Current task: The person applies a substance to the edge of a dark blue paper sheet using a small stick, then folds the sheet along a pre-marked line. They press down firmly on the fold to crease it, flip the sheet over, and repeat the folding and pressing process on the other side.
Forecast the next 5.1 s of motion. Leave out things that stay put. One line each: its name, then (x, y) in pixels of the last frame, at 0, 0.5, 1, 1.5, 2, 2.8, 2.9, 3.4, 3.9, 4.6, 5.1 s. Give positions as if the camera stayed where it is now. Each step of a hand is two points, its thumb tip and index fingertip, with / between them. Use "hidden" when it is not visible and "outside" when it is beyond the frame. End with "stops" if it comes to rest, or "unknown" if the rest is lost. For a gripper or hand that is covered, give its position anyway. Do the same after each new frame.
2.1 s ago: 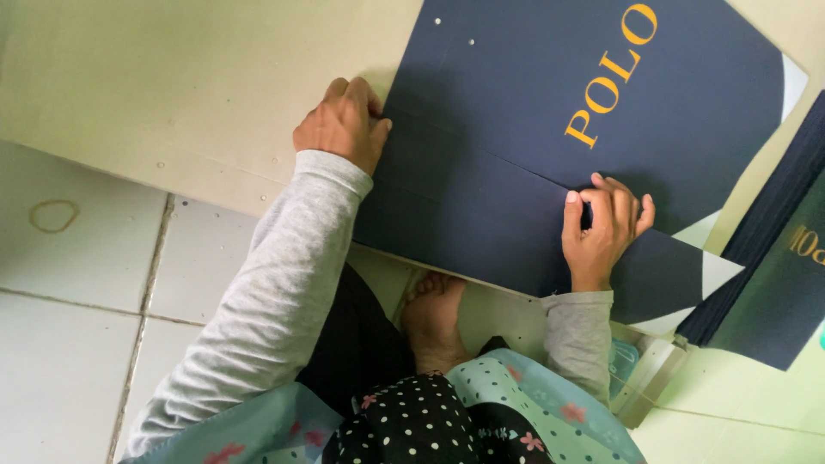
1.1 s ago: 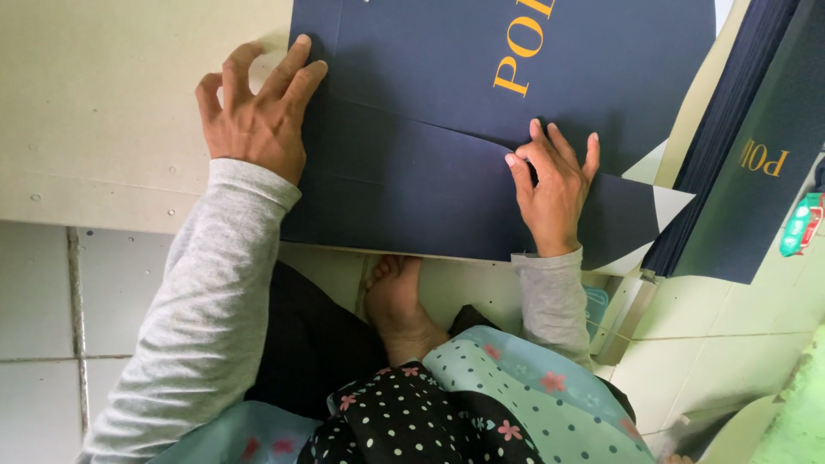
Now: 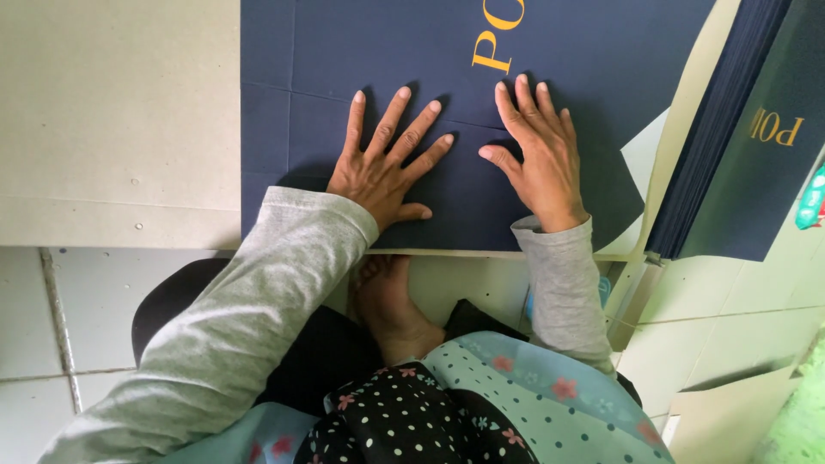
dark blue POLO paper bag sheet: (464, 90) (466, 90) (466, 93) (454, 95) (449, 96) (444, 99) (444, 98) (442, 99) (437, 94) (459, 86) (474, 80)
left hand: (428, 220)/(456, 137) (429, 223)/(455, 139) (428, 223)/(453, 139) (425, 226)/(450, 142) (463, 217)/(461, 137) (546, 211)/(571, 129) (545, 211)/(572, 130) (546, 212)/(573, 131) (543, 212)/(572, 133) (514, 186)/(534, 132) (313, 132)/(294, 51)
right hand: (481, 147)/(501, 90) (482, 151)/(500, 91) (490, 144)/(503, 94) (593, 156)/(620, 121) (582, 162)/(616, 118) (579, 192)/(608, 115) (579, 192)/(607, 116) (589, 194)/(616, 117) (602, 185)/(625, 120) (564, 184)/(589, 147) (559, 162)/(584, 122)

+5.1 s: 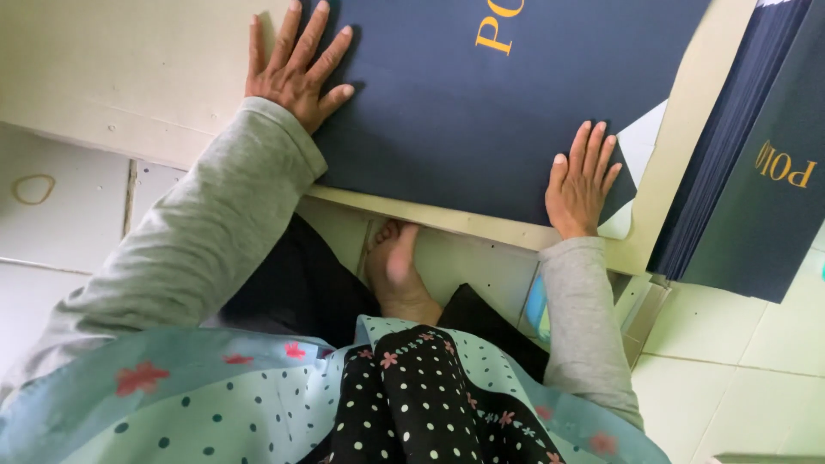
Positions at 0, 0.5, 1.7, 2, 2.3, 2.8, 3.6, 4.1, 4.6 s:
dark blue POLO paper bag sheet: (490, 71) (477, 86) (458, 88) (461, 84) (476, 81) (467, 61) (467, 47) stops
left hand: (355, 90)/(351, 29) (438, 165)/(445, 93) (436, 156)/(442, 85) (432, 149)/(441, 86) (384, 141)/(376, 62) (326, 142)/(306, 58) (325, 84)/(312, 28) (325, 82)/(315, 31) (316, 61)/(310, 39)
right hand: (564, 158)/(589, 126) (569, 160)/(595, 129) (466, 151)/(497, 116) (566, 156)/(598, 132) (605, 167)/(638, 148) (396, 113)/(438, 70) (344, 99)/(357, 52) (328, 91)/(341, 48) (332, 97)/(341, 55)

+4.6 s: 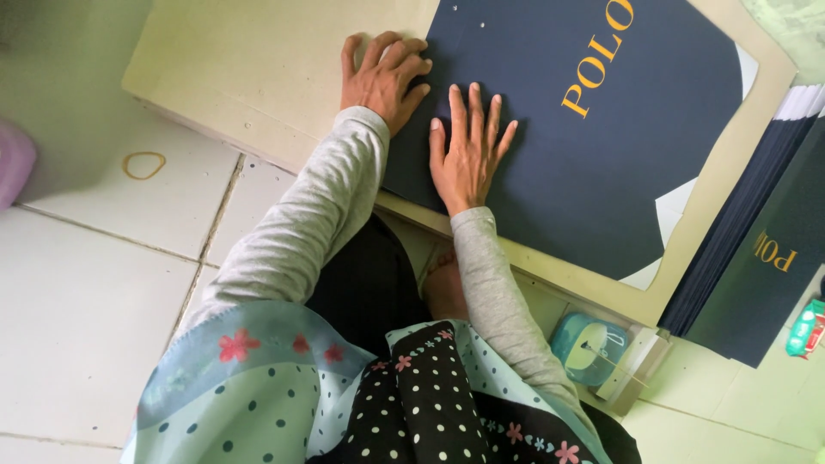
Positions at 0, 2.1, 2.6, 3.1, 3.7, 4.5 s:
dark blue POLO paper bag sheet: (565, 103) (561, 125) (561, 129) (557, 141) (564, 149) (572, 132)
right hand: (437, 123)/(455, 89) (385, 173)/(401, 127) (407, 193)/(443, 141) (540, 249)/(581, 212) (540, 252)/(582, 216) (534, 257)/(557, 225)

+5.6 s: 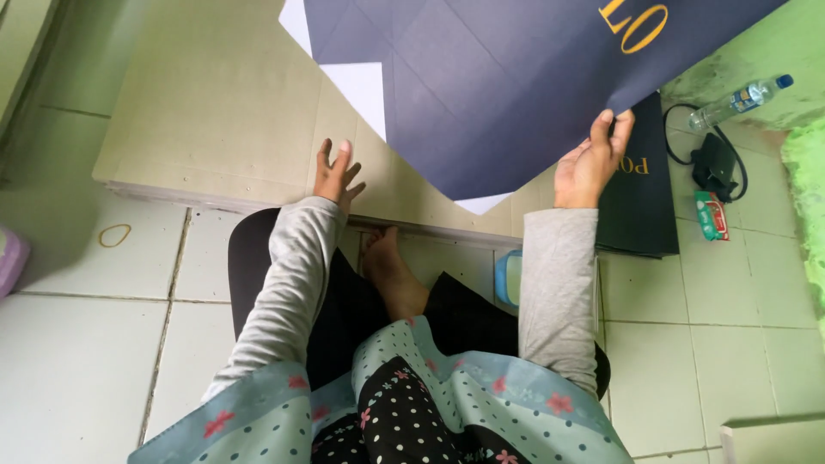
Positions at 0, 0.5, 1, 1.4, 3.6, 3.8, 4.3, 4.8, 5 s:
dark blue POLO paper bag sheet: (496, 52) (466, 91) (416, 99) (414, 106) (392, 125) (405, 150) (386, 168) (399, 154) (409, 117)
left hand: (339, 141)/(322, 139) (330, 162)/(328, 157) (326, 180)/(327, 177) (347, 204)/(326, 174) outside (202, 120)/(180, 114) (228, 169)/(222, 154) (216, 149)/(196, 138) (209, 122)/(185, 107)
right hand: (613, 115)/(624, 101) (575, 128)/(587, 117) (430, 180)/(433, 160) (410, 192)/(422, 167) (589, 117)/(595, 112) (568, 139)/(573, 136) (527, 213)/(539, 202) (550, 196)/(568, 185) (581, 174)/(607, 157)

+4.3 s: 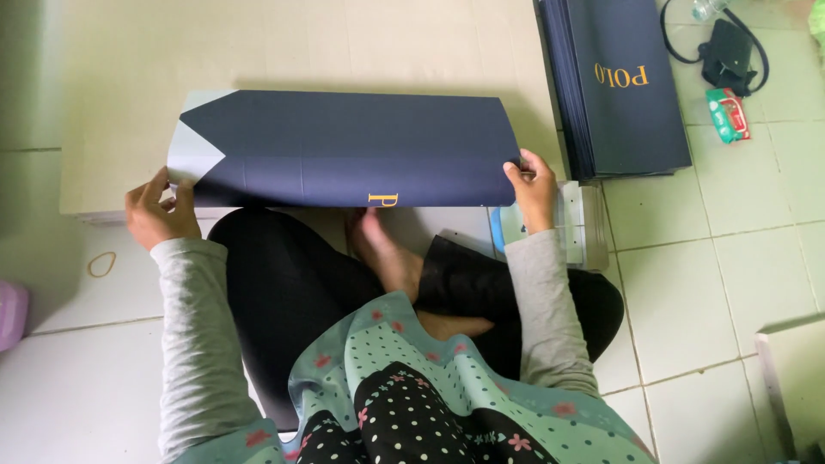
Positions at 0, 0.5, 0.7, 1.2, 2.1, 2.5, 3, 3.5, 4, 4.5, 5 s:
dark blue POLO paper bag sheet: (346, 148) (351, 131) (344, 91) (321, 101) (324, 58) outside (343, 68) (349, 98) (342, 106) (345, 106) (346, 114)
left hand: (183, 185)/(172, 170) (160, 169)/(136, 161) (137, 144)/(107, 134) (82, 117)/(55, 110) outside unknown
right hand: (507, 163)/(520, 148) (527, 141)/(545, 125) (551, 111)/(578, 86) (564, 93)/(592, 68) outside outside (521, 85)/(526, 93) (349, 161)/(340, 135) (347, 167)/(339, 144) (346, 173)/(340, 149) (346, 175)/(340, 151)

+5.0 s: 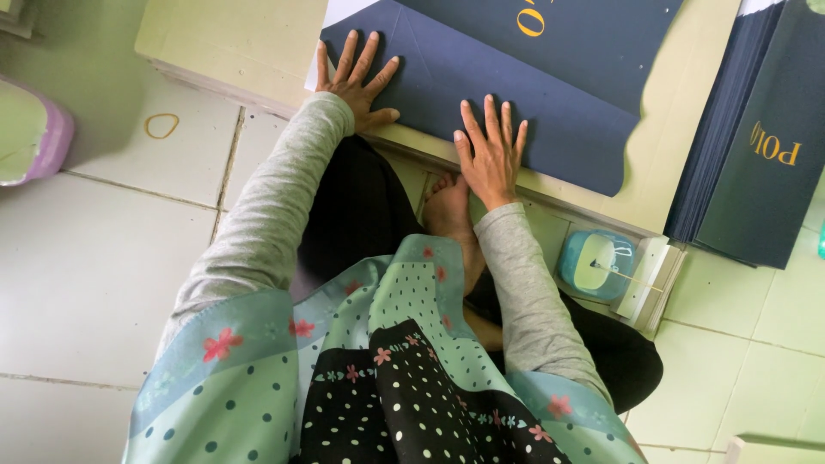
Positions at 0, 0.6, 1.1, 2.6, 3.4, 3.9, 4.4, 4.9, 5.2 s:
dark blue POLO paper bag sheet: (492, 64) (492, 75) (476, 84) (485, 58) (493, 17) (484, 0) outside outside (486, 2)
left hand: (400, 117)/(398, 59) (400, 120)/(398, 61) (399, 118)/(396, 59) (327, 89)/(322, 40) (448, 26)/outside (472, 19)/outside (474, 23)/outside stops
right hand: (459, 133)/(464, 104) (457, 138)/(468, 104) (513, 157)/(536, 129) (349, 105)/(340, 62) (441, 56)/(450, 16) (478, 7)/outside outside outside outside

